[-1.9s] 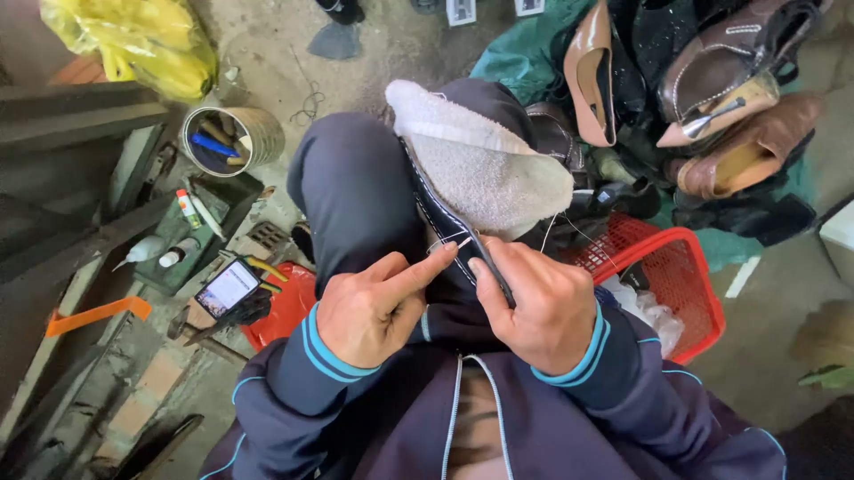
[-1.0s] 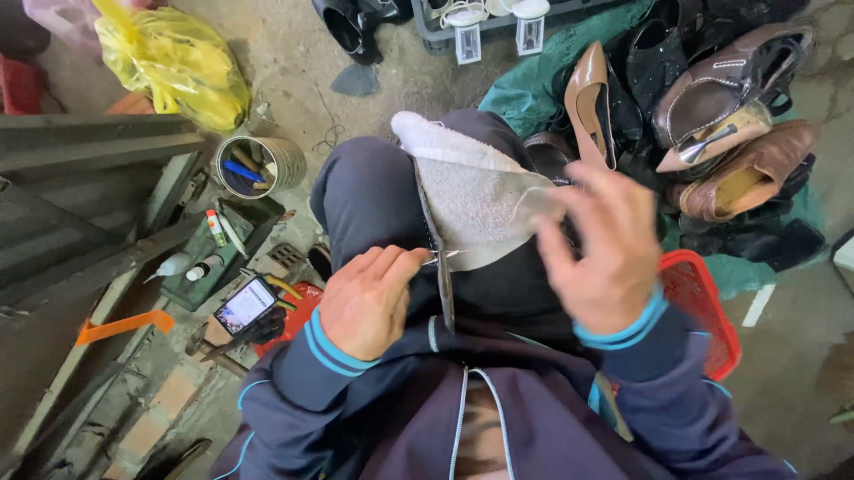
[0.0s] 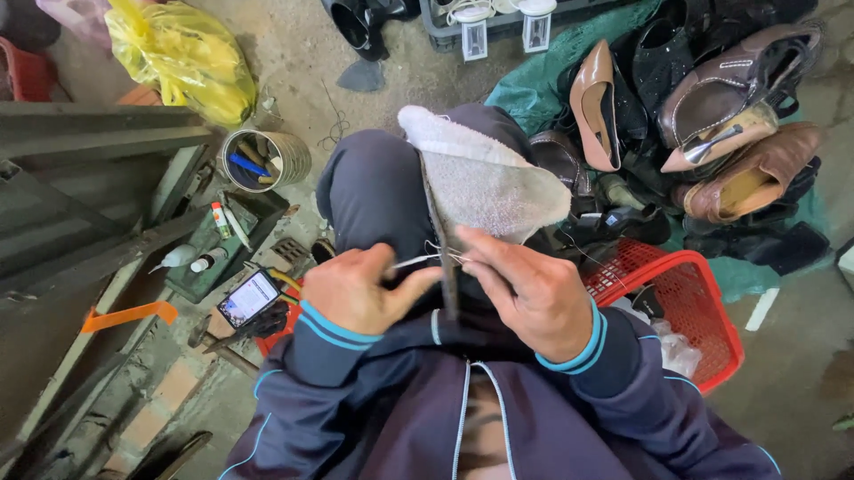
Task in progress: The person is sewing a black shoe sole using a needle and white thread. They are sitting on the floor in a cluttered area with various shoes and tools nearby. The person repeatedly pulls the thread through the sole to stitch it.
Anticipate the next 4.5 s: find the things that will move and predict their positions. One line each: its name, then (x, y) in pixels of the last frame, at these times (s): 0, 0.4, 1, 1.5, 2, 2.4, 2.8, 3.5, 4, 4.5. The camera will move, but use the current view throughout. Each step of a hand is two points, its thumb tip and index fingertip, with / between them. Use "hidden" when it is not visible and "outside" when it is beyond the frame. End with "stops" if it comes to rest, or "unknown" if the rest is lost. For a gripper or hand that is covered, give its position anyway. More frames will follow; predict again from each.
black shoe sole: (439, 236) (435, 239) (461, 237) (463, 233) (467, 233) (463, 231) (457, 234) (437, 249) (436, 242) (450, 237)
sewing awl needle: (404, 264) (390, 275) (387, 282) (445, 284) (427, 253) (463, 265) (430, 273) (393, 297) (421, 305) (438, 300)
white thread: (443, 252) (464, 280) (455, 245) (455, 245) (465, 236) (469, 239) (457, 246) (473, 251) (428, 260) (484, 272)
left hand: (434, 274)/(382, 279) (419, 284)/(379, 295) (404, 275)/(403, 287) (466, 289)/(468, 286) (450, 235)/(442, 246) (453, 246)/(464, 236) (452, 276)/(454, 282) (404, 279)/(396, 233) (437, 288)/(443, 269) (455, 279)/(463, 254)
right hand: (469, 261)/(456, 236) (496, 324)/(495, 337) (490, 272)/(486, 236) (490, 262)/(486, 236) (502, 259)/(494, 248) (505, 257)/(498, 247) (490, 263)/(484, 246) (562, 234)/(572, 248) (455, 254)/(463, 249) (575, 293)/(568, 318)

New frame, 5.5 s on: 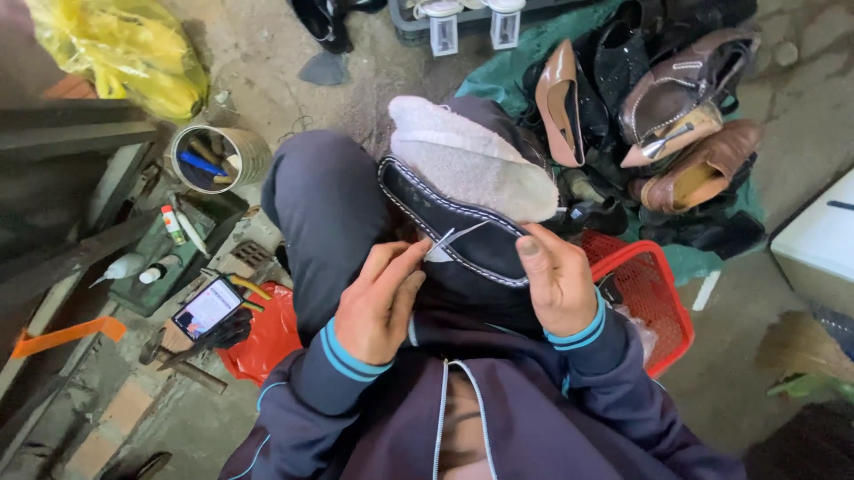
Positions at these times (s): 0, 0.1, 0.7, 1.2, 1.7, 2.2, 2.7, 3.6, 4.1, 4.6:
black shoe sole: (454, 227) (453, 223) (457, 224) (447, 227) (435, 221) (418, 233) (420, 241) (420, 228) (415, 215) (397, 221)
sewing awl needle: (432, 247) (451, 246) (472, 250) (459, 249) (448, 241) (407, 248) (419, 250) (418, 243) (411, 235) (304, 270)
white thread: (460, 232) (460, 232) (460, 232) (460, 232) (460, 232) (494, 228) (472, 296) (448, 254) (438, 235) (384, 244)
left hand: (412, 273)/(428, 242) (429, 282)/(444, 245) (441, 279)/(472, 250) (423, 282)/(458, 249) (420, 264)/(461, 229) (390, 255)/(399, 245) (419, 257)/(416, 247) (419, 252)/(417, 237) (411, 239)/(411, 226) (339, 267)/(289, 295)
right hand: (529, 234)/(512, 242) (488, 252)/(495, 238) (498, 242)/(496, 234) (483, 251)/(486, 240) (469, 245)/(476, 240) (549, 195)/(563, 205) (480, 290)/(465, 293) (466, 239)/(453, 232) (449, 229)/(437, 186) (449, 232)/(444, 226)

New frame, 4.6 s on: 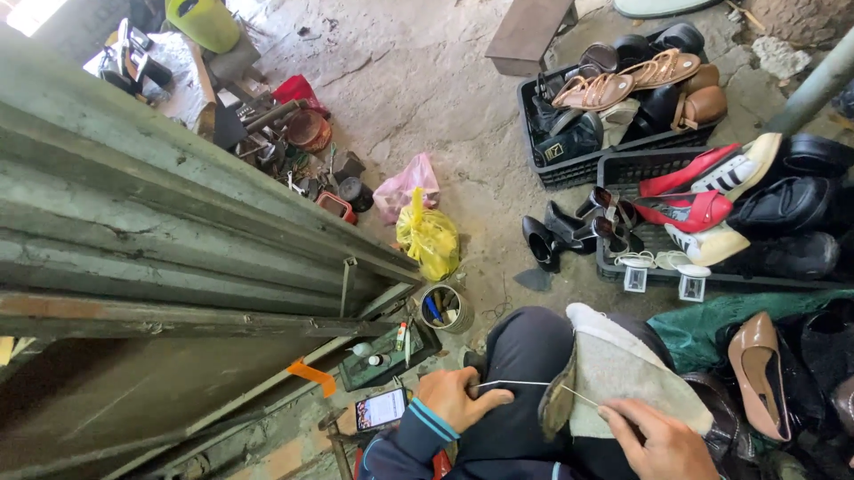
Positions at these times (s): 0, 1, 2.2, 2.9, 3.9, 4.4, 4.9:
black shoe sole: (560, 388) (600, 392) (601, 393) (600, 392) (594, 400) (591, 394) (594, 393)
sewing awl needle: (483, 385) (571, 399) (586, 407) (588, 411) (569, 428) (577, 433) (590, 440)
white thread: (550, 385) (589, 364) (612, 371) (619, 375) (591, 377) (626, 372) (617, 374)
left hand: (508, 394)/(465, 400) (578, 390)/(582, 359) (602, 411)/(599, 407) (606, 419)/(606, 419) (588, 429)/(590, 422) (593, 420)/(600, 409) (604, 422)/(612, 410)
right hand: (604, 415)/(601, 411) (629, 414)/(630, 397) (635, 425)/(635, 432) (631, 424)/(633, 436) (589, 443)/(614, 423) (728, 436)/(712, 468) (635, 419)/(626, 425)

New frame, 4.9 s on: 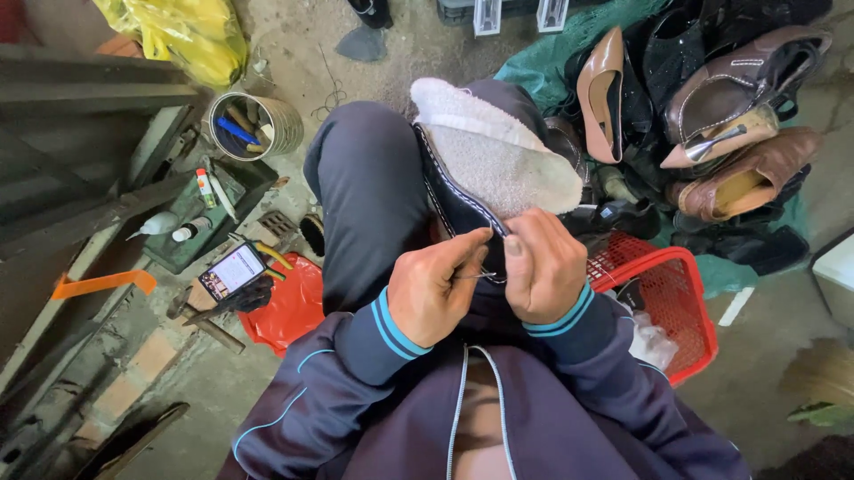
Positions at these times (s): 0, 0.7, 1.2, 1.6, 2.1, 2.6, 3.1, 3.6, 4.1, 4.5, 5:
black shoe sole: (463, 211) (475, 203) (477, 200) (481, 200) (480, 198) (479, 198) (470, 215) (479, 206) (452, 218) (446, 219) (438, 215)
sewing awl needle: (467, 275) (506, 233) (506, 224) (508, 227) (503, 222) (503, 222) (481, 223) (468, 223) (455, 224) (443, 215) (434, 218)
white thread: (504, 233) (489, 193) (489, 193) (489, 193) (489, 193) (489, 193) (489, 193) (485, 226) (481, 255) (479, 277) (458, 233)
left hand: (480, 249)/(487, 230) (472, 267)/(497, 241) (470, 260)/(502, 232) (468, 262)/(505, 232) (460, 258)/(497, 227) (462, 258)/(498, 226) (433, 249)/(475, 222) (455, 233)/(483, 210) (450, 233)/(450, 224) (436, 224)/(438, 214) (433, 226)/(432, 218)
right hand: (515, 238)/(502, 237) (561, 219)/(532, 234) (567, 220)/(535, 228) (519, 234)/(533, 234) (519, 227)/(526, 218) (519, 228)/(526, 218) (490, 237)/(503, 226) (474, 238)/(498, 208) (477, 216)/(479, 192) (487, 236)/(466, 248) (464, 222)/(452, 183)

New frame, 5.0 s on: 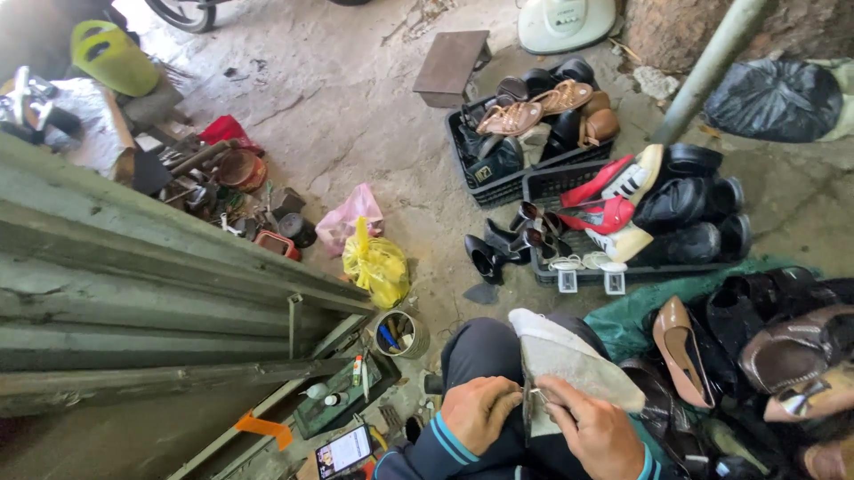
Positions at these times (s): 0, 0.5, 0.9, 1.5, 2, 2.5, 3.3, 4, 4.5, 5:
black shoe sole: (526, 396) (520, 403) (539, 389) (557, 398) (555, 392) (558, 396) (549, 388) (548, 389) (547, 385) (528, 390)
sewing awl needle: (522, 391) (428, 407) (463, 398) (535, 412) (532, 405) (506, 403) (543, 421) (549, 424) (552, 410) (471, 410)
white thread: (536, 392) (488, 396) (533, 379) (553, 398) (554, 394) (554, 393) (557, 396) (556, 395) (560, 393) (517, 395)
left hand: (521, 393)/(520, 394) (442, 414)/(404, 428) (482, 399)/(452, 417) (534, 418)/(543, 406) (543, 411)/(548, 402) (519, 409)/(523, 402) (564, 429)/(566, 428) (564, 425)/(556, 435) (557, 393)/(544, 394) (475, 416)/(474, 419)
right hand: (548, 410)/(538, 377) (551, 416)/(553, 419) (535, 434)/(535, 420) (566, 417)/(571, 392) (573, 407)/(575, 396) (591, 417)/(591, 410) (583, 420)/(582, 417) (582, 419)/(582, 418) (578, 415)/(580, 414) (527, 435)/(553, 415)

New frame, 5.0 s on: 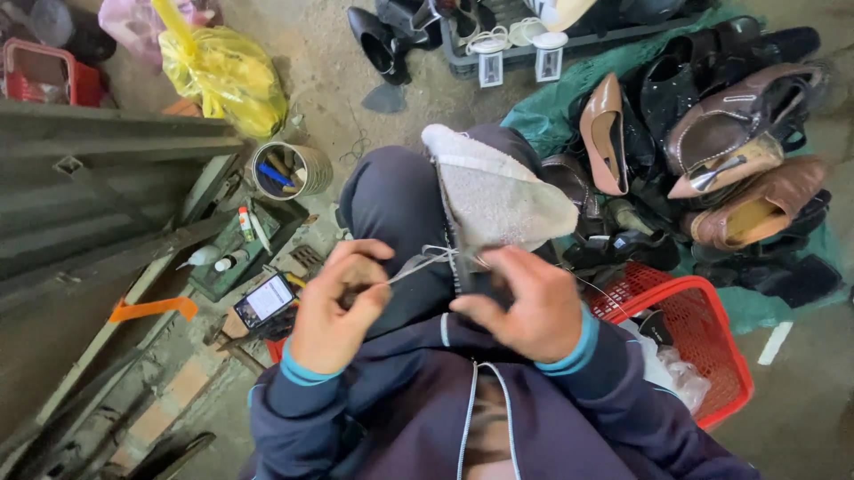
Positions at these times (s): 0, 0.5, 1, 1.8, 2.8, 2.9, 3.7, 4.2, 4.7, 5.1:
black shoe sole: (451, 240) (444, 241) (460, 235) (467, 231) (489, 235) (489, 235) (468, 234) (478, 229) (460, 243) (438, 247)
sewing awl needle: (383, 283) (424, 294) (478, 310) (477, 297) (526, 254) (526, 253) (484, 250) (477, 246) (471, 242) (445, 246)
white thread: (438, 256) (436, 255) (425, 263) hidden (473, 230) (473, 230) (473, 230) hidden hidden hidden
left hand: (388, 289)/(388, 292) (434, 273)/(433, 247) (476, 281)/(486, 259) (489, 282)/(497, 263) (488, 285)/(520, 261) (487, 284)/(520, 259) (441, 274)/(480, 251) (471, 272)/(504, 245) (440, 260)/(454, 248) (429, 258)/(439, 247)
right hand: (452, 299)/(481, 266) (480, 262)/(482, 236) (513, 301)/(519, 230) (493, 302)/(512, 274) (545, 259)/(532, 259) (545, 260)/(533, 257) (495, 261)/(502, 251) (510, 263)/(512, 256) (588, 199)/(599, 200) (469, 261)/(467, 251)

